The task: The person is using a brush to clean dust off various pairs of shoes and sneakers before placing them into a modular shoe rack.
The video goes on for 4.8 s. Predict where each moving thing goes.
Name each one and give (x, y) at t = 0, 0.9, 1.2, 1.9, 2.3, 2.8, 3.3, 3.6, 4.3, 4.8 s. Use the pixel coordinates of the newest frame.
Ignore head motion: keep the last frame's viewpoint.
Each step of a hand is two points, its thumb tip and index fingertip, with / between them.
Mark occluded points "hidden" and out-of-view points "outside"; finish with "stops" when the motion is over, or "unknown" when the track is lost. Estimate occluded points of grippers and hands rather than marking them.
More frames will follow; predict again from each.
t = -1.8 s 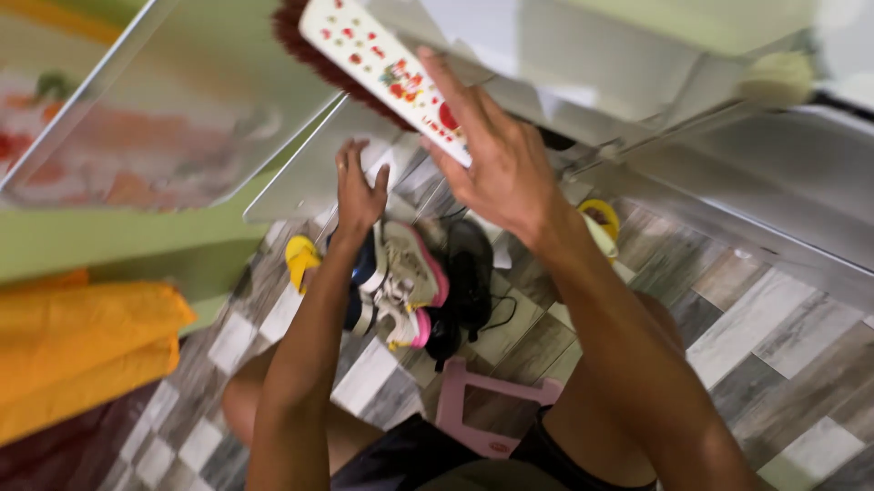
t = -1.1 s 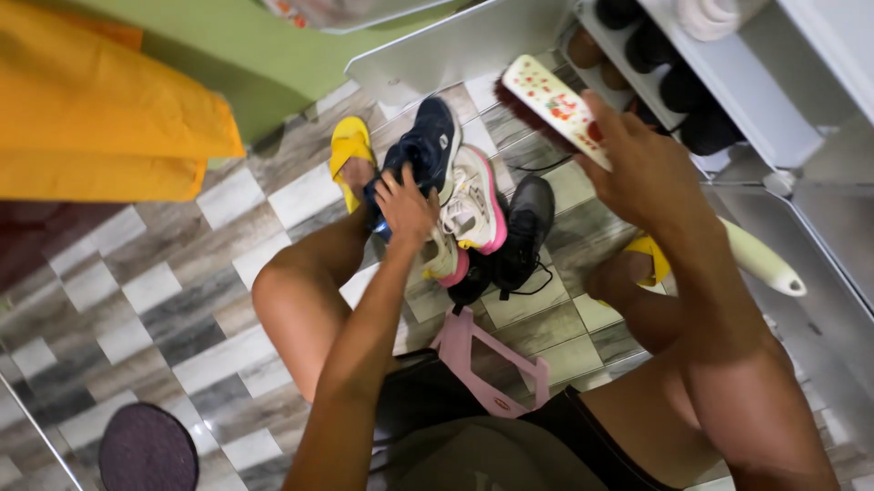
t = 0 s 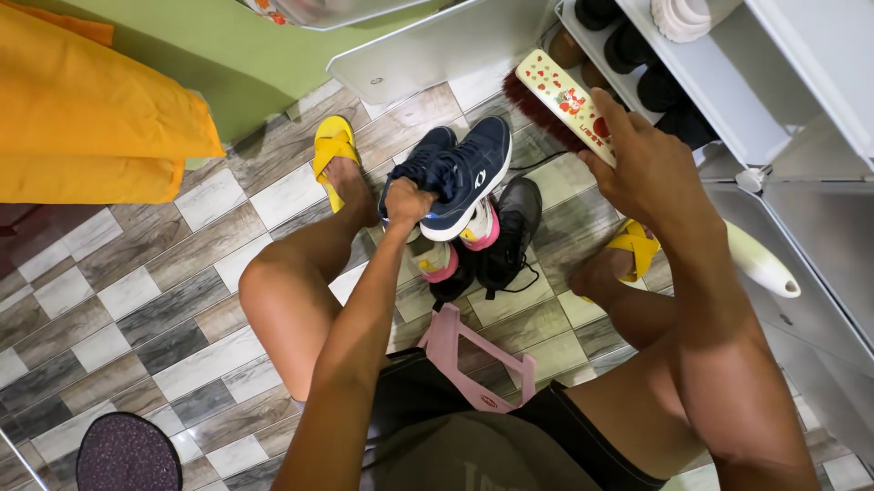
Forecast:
white hand brush with red bristles: (569, 106) (604, 103) (545, 208) (587, 243) (571, 239) (504, 189) (547, 187) (464, 249) (649, 214) (529, 251)
pair of navy sneakers: (448, 173) (422, 181) (354, 316) (163, 422) (189, 400) (321, 316) (295, 327) (299, 308) (329, 307) (240, 415)
left hand: (440, 196)/(415, 194) (418, 193)/(396, 180) (412, 234)/(399, 212) (389, 244)/(386, 223) (400, 246)/(397, 234) (458, 253)/(462, 244) (439, 244)/(447, 231) (432, 236)/(434, 222) (418, 230)/(414, 195) (427, 235)/(405, 189)
right hand: (582, 157)/(602, 88) (586, 148)/(586, 134) (534, 183)/(528, 166) (571, 258)/(625, 214) (562, 258)/(616, 229) (526, 225)/(516, 175) (552, 221)/(575, 164) (475, 286)/(495, 240) (593, 264)/(668, 229) (525, 312)/(583, 277)

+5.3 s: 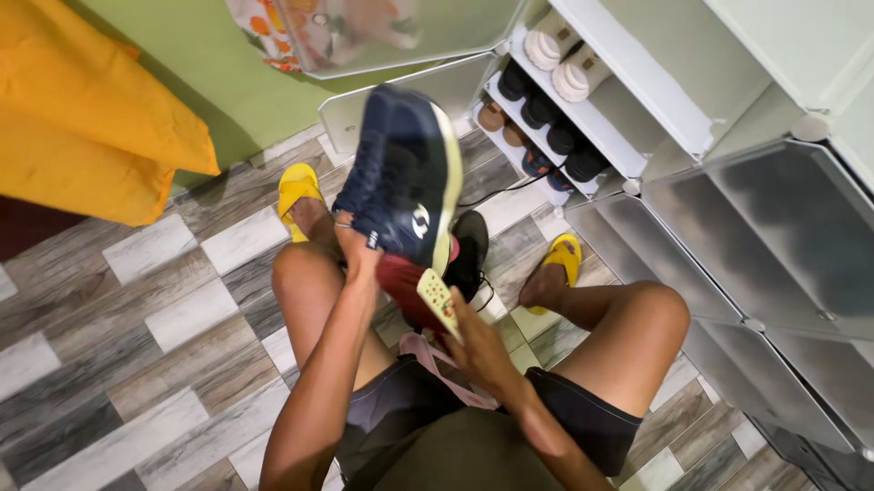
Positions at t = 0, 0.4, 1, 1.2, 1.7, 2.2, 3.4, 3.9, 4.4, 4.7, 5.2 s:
white hand brush with red bristles: (429, 297) (610, 175) (480, 224) (483, 235) (656, 213) (547, 220) (480, 218) (493, 212) (457, 175) (442, 215) (521, 201)
pair of navy sneakers: (399, 177) (413, 198) (399, 218) (402, 226) (453, 213) (451, 238) (416, 233) (429, 237) (455, 261) (443, 268) (436, 253)
left hand: (376, 215)/(381, 215) (378, 204)/(384, 189) (383, 213)/(395, 208) (390, 226)/(400, 218) (443, 240)/(436, 213) (445, 267)/(443, 261) (442, 253)/(442, 250) (448, 265)/(447, 261) (480, 282)/(477, 277) (480, 275)/(474, 274) (462, 272)/(459, 272)
right hand: (450, 331)/(461, 284) (570, 236)/(630, 207) (494, 265)/(525, 225) (485, 259)/(507, 225) (643, 237)/(674, 207) (538, 264)/(570, 232) (492, 258)/(506, 210) (514, 240)/(527, 194) (477, 202)/(462, 187) (491, 225)/(468, 215) (546, 228)/(527, 192)

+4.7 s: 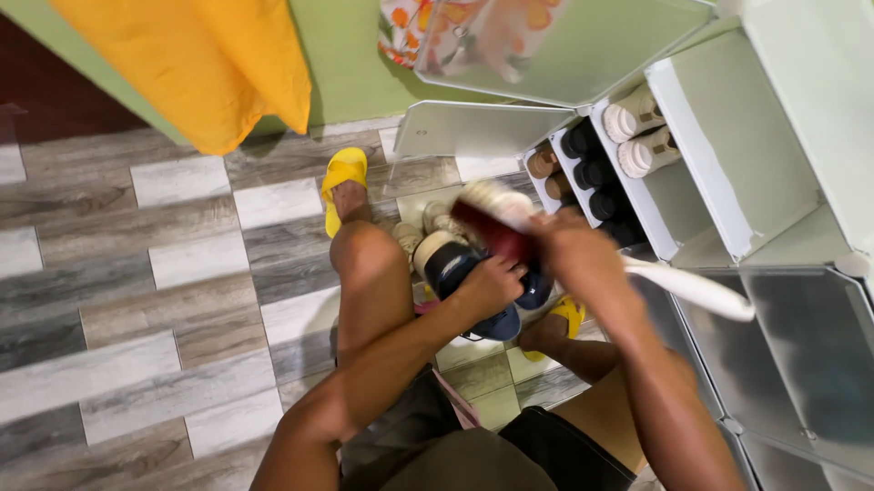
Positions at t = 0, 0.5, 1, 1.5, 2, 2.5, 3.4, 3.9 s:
white hand brush with red bristles: (508, 225) (577, 233) (574, 233) (544, 258) (546, 257) (580, 264) (571, 230) (525, 237)
pair of navy sneakers: (478, 280) (478, 262) (479, 251) (470, 244) (486, 230) (478, 213) stops
left hand: (513, 294)/(506, 293) (498, 287)/(495, 287) (493, 269)/(497, 266) (491, 263)/(491, 262) (478, 257)/(482, 251) (466, 243)/(466, 234) (475, 250)/(484, 246) (477, 245)/(478, 239)
right hand: (554, 246)/(533, 231) (596, 264)/(585, 227) (575, 264)/(598, 230) (534, 289)/(569, 248) (548, 291)/(577, 254) (566, 292)/(607, 261) (558, 271)/(600, 232) (538, 284)/(561, 238)

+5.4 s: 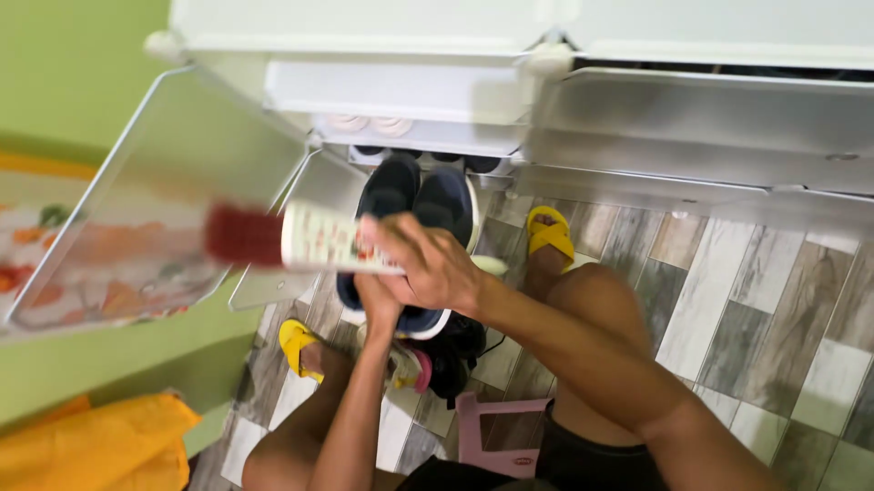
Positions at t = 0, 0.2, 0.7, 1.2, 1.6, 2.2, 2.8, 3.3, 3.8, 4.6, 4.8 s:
white hand brush with red bristles: (314, 239) (321, 193) (307, 138) (376, 79) (471, 52) (525, 64) (423, 196) (450, 154) (460, 144) (430, 179) (416, 237)
pair of navy sneakers: (412, 225) (430, 188) (443, 171) (455, 162) (452, 146) (447, 114) stops
pair of white sneakers with pink soles: (407, 366) (407, 366) (407, 366) (407, 366) (407, 366) (407, 366) (407, 366) (407, 366) (407, 366) (399, 309) (396, 322)
left hand: (398, 256)/(389, 241) (401, 219)/(401, 204) (416, 174)/(412, 171) (411, 180)/(415, 174) (461, 154)/(443, 123) (437, 157)/(423, 107) (373, 101)/(369, 91) (415, 120)/(395, 92) (423, 161)/(405, 104) (433, 303)/(427, 318) (436, 297)/(441, 329)
right hand: (370, 269)/(367, 230) (381, 224)/(403, 177) (362, 214)/(397, 125) (407, 165)/(458, 90) (479, 131)/(530, 64) (519, 122)/(566, 64) (461, 216)/(459, 180) (481, 177)/(480, 153) (493, 167)/(492, 144) (464, 203)/(457, 168) (451, 253)/(438, 221)

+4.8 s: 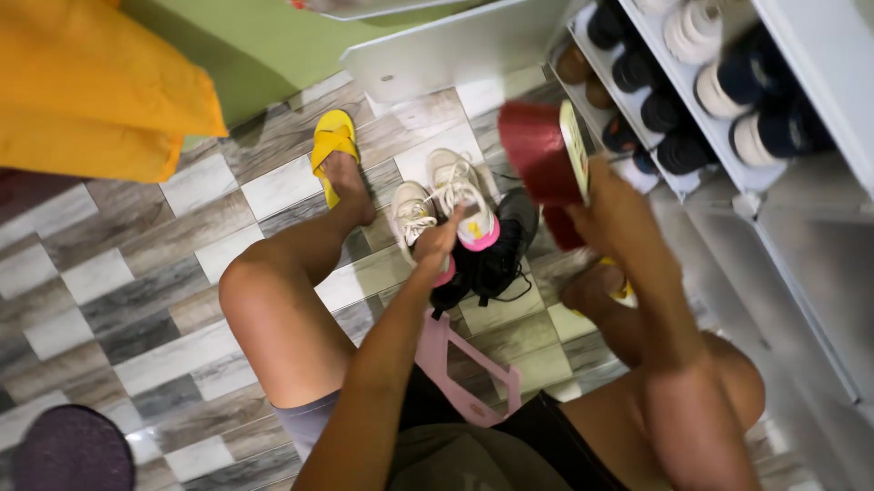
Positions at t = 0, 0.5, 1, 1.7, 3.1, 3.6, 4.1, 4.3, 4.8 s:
white hand brush with red bristles: (553, 164) (591, 155) (595, 221) (585, 216) (412, 195) (462, 124) (589, 200) (470, 235) (507, 237)
pair of white sneakers with pink soles: (445, 211) (423, 214) (446, 238) (389, 251) (395, 291) (410, 271) (358, 271) (330, 268) (337, 231)
left hand: (470, 216)/(441, 242) (435, 221)/(424, 218) (429, 216)/(434, 210) (432, 234)/(433, 228) (485, 256)/(490, 246) (512, 257)/(509, 251) (463, 235)/(467, 229) (457, 224)/(464, 212) (436, 211)/(437, 190)
right hand: (569, 206)/(589, 170) (582, 195)/(586, 155) (568, 248)/(566, 234) (562, 259)/(612, 224) (442, 203)/(428, 189) (480, 136)/(470, 103) (599, 224)/(605, 172) (466, 268)/(492, 227) (507, 277)/(542, 245)

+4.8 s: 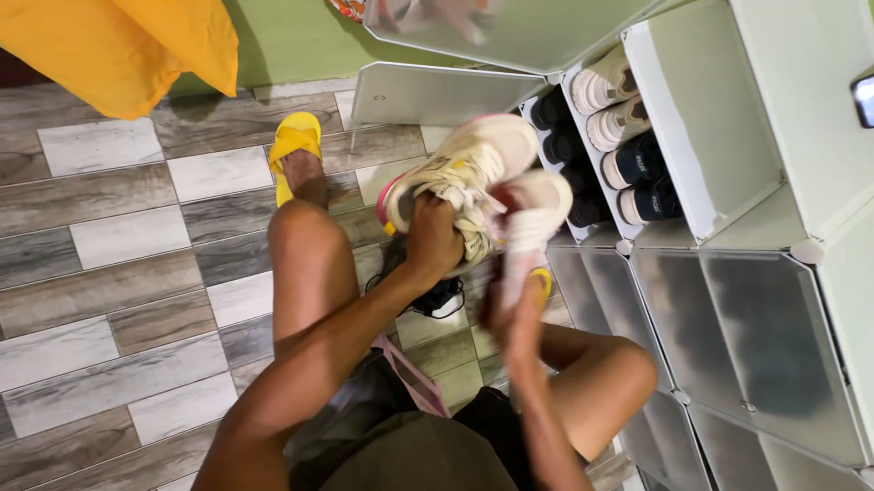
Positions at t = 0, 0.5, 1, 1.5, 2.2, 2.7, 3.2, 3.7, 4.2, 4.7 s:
white hand brush with red bristles: (515, 252) (484, 233) (533, 243) (511, 240) (541, 260) (547, 256) (490, 270) (532, 263) (576, 265) (517, 246)
pair of white sneakers with pink soles: (471, 191) (437, 178) (464, 174) (433, 202) (436, 238) (437, 241) (469, 219) (453, 188) (465, 191) (462, 196)
left hand: (457, 223)/(462, 206) (416, 199)/(434, 197) (429, 193)/(443, 186) (427, 194)/(438, 193) (421, 220)/(431, 220) (417, 229)/(427, 227) (447, 249)/(448, 224) (432, 235)/(452, 213) (445, 231)/(454, 211) (453, 242)/(470, 226)
right hand: (507, 286)/(546, 260) (480, 271)/(515, 229) (525, 272)/(558, 237) (517, 282)/(548, 254) (550, 267)/(573, 252) (547, 269)/(573, 244) (509, 306)/(525, 285) (521, 309)/(548, 268) (548, 290)/(592, 264) (535, 275)/(543, 267)

